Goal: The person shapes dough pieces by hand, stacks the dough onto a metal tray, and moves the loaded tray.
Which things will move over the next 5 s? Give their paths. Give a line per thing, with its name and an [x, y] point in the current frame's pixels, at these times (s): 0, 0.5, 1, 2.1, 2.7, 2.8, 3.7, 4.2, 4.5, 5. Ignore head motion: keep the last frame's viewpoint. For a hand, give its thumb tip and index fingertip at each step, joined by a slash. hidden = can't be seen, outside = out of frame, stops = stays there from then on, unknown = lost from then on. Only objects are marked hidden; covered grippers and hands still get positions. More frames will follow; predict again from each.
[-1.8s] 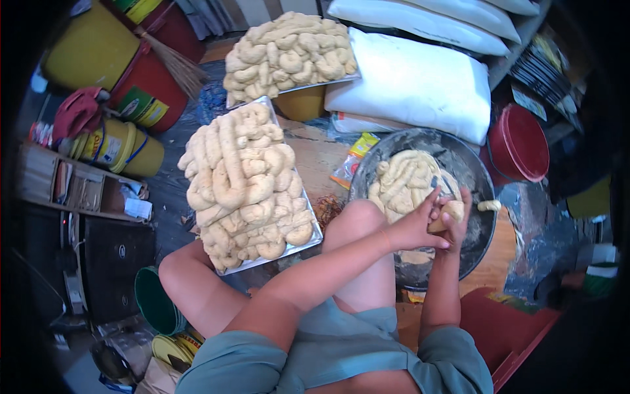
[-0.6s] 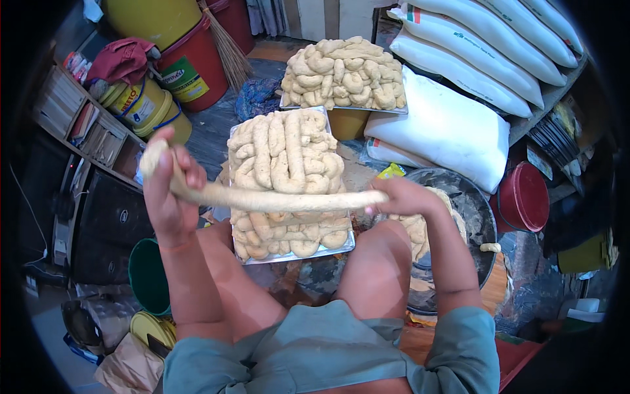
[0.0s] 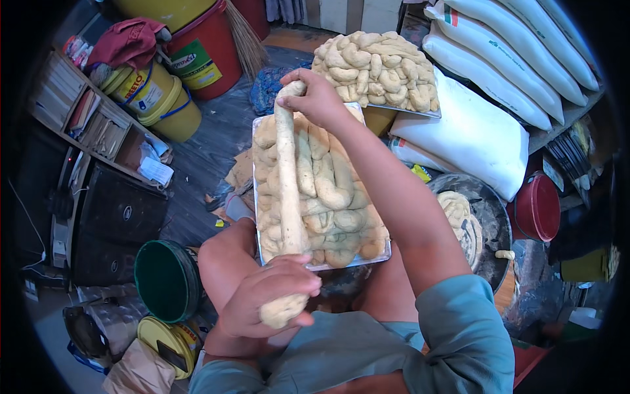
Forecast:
long thick dough rope: [290, 207] [293, 193] [305, 183] stops
short thin dough rope: [505, 254] [505, 254] [505, 254] [505, 254] [505, 254] [503, 255] [552, 263] [465, 271] [462, 261] [453, 262]
left hand: [311, 327]/[316, 284] [361, 227]/[339, 175] [311, 169]/[283, 140] [318, 154]/[305, 130] [455, 256]/[461, 232] [457, 255]/[459, 234] [450, 247]/[446, 229] stops
right hand: [280, 104]/[283, 88] [303, 117]/[294, 106] [348, 159]/[349, 137] [376, 181]/[385, 146] [496, 260]/[512, 253] [495, 264]/[511, 255] [558, 265]/[556, 269] [492, 256]/[498, 255] [423, 263]/[442, 263] [429, 289]/[436, 281]

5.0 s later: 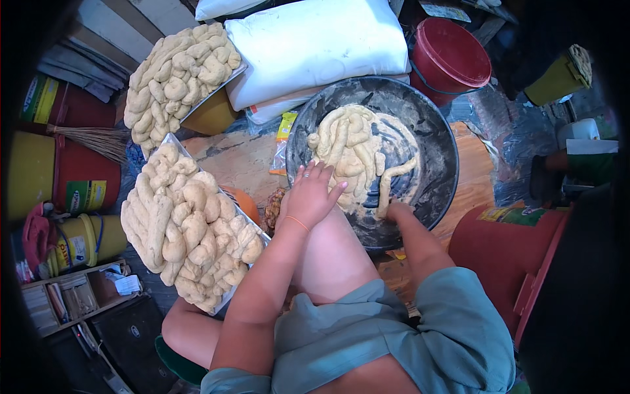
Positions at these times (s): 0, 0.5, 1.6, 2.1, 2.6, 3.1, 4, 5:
yellow bread crumbs bag: [397, 254] [397, 254] [408, 273] [419, 280] [414, 215] [420, 186] [419, 215] [415, 201]
left hand: [343, 185]/[329, 167] [339, 184]/[326, 167] [388, 246]/[385, 211] [402, 289]/[414, 233] [392, 224]/[414, 212] [391, 182]/[410, 180] [415, 234]/[406, 203] [377, 215]/[391, 180]
right hand: [387, 214]/[392, 199] [391, 203]/[394, 198] [424, 259]/[421, 256] [455, 247]/[456, 240] [446, 174]/[421, 140] [439, 173]/[433, 132] [442, 196]/[432, 163] [449, 173]/[447, 172]

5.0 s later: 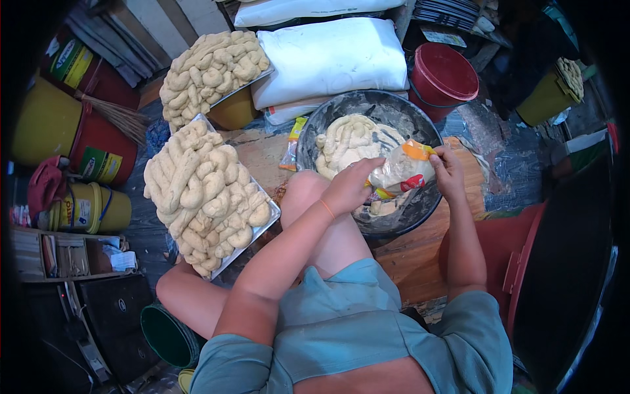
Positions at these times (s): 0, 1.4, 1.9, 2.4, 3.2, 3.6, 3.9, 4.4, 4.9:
yellow bread crumbs bag: [400, 172] [425, 234] [433, 219] hidden hidden hidden hidden hidden hidden
left hand: [369, 188]/[381, 158] [253, 214]/[248, 193] [197, 225]/[193, 210] [150, 221]/[148, 211] [159, 223]/[168, 221] [167, 221]/[176, 218] [167, 221]/[176, 216] [171, 215]/[179, 221] [116, 186]/[128, 179]
right hand: [430, 157]/[429, 157] [432, 215]/[433, 217] [442, 212]/[438, 218] [440, 183]/[450, 175] [262, 187]/[268, 193] [258, 189]/[267, 189] [255, 196]/[264, 187] [260, 194]/[272, 188] [258, 196]/[271, 188]

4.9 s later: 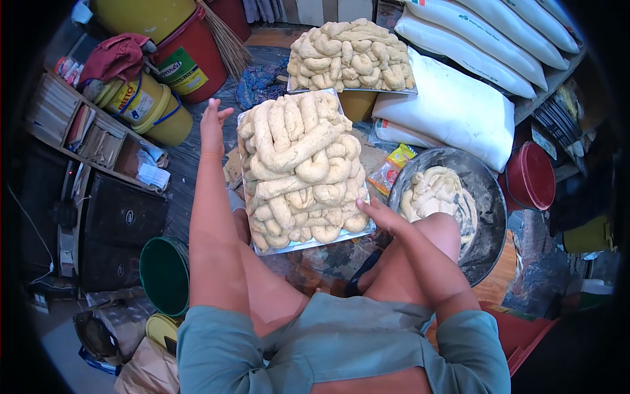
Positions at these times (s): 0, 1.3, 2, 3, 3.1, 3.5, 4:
metal tray piled with dough: [304, 172] [296, 181] [301, 195] [294, 196] stops
left hand: [210, 103]/[223, 103] [227, 150]/[231, 149] [234, 144]/[234, 138] [276, 191]/[276, 179] [279, 185]/[280, 175] [288, 180]/[283, 172] [349, 262]/[344, 254]
right hand: [356, 201]/[362, 196] [360, 197]/[368, 194] [376, 191]/[367, 194] [370, 201]/[356, 207] stops

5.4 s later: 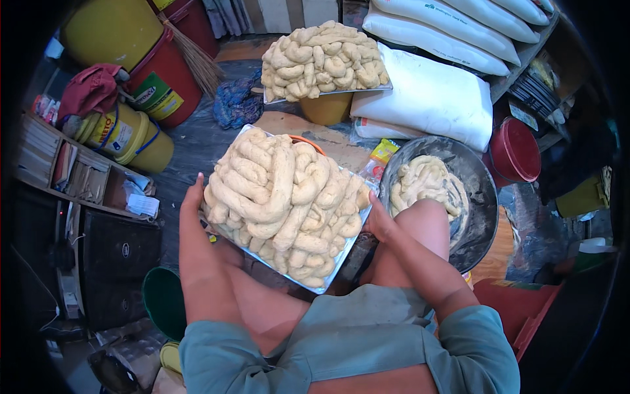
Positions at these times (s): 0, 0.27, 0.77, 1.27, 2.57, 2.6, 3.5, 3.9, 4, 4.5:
left hand: [199, 173]/[207, 190] [215, 152]/[214, 156] [282, 151]/[277, 148] [273, 152]/[273, 151] [283, 163]/[283, 157] [278, 158]/[280, 151] [298, 134]/[290, 127] [327, 210]/[323, 185] [304, 186]/[298, 167] [188, 180]/[201, 186]
right hand: [368, 191]/[353, 193] [371, 184]/[356, 186] [365, 186]/[357, 188] [366, 186]/[357, 187] [363, 186]/[356, 189] [364, 186]/[356, 188] [361, 186]/[356, 188] [359, 186]/[352, 188] [358, 186]/[351, 189] [357, 198]/[349, 202]

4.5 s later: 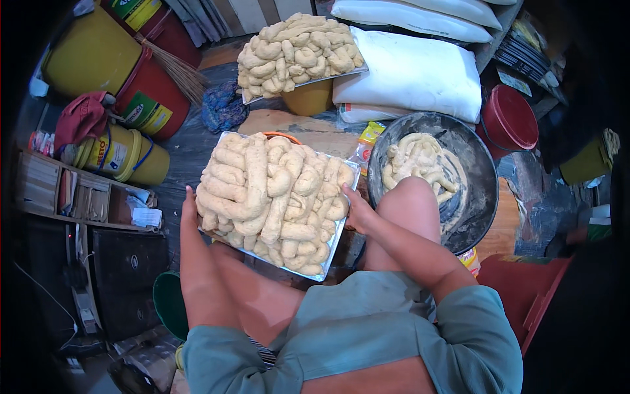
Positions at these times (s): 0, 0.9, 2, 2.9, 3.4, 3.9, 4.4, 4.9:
metal tray piled with dough: [278, 204] [280, 197] [282, 192] [367, 208] [371, 212] [357, 212] [356, 200] [362, 166]
left hand: [183, 185]/[197, 190] [199, 189]/[216, 193] [207, 192]/[219, 193] [266, 192]/[282, 194] [269, 199]/[285, 199] [249, 199]/[269, 196] [254, 191]/[271, 187] [266, 158]/[280, 156]
right hand: [342, 184]/[338, 189] [354, 155]/[336, 161] [369, 149]/[342, 158] [472, 185]/[446, 182] [473, 187]/[449, 181] [464, 181]/[439, 176] [461, 173]/[436, 169] [462, 155]/[437, 146]

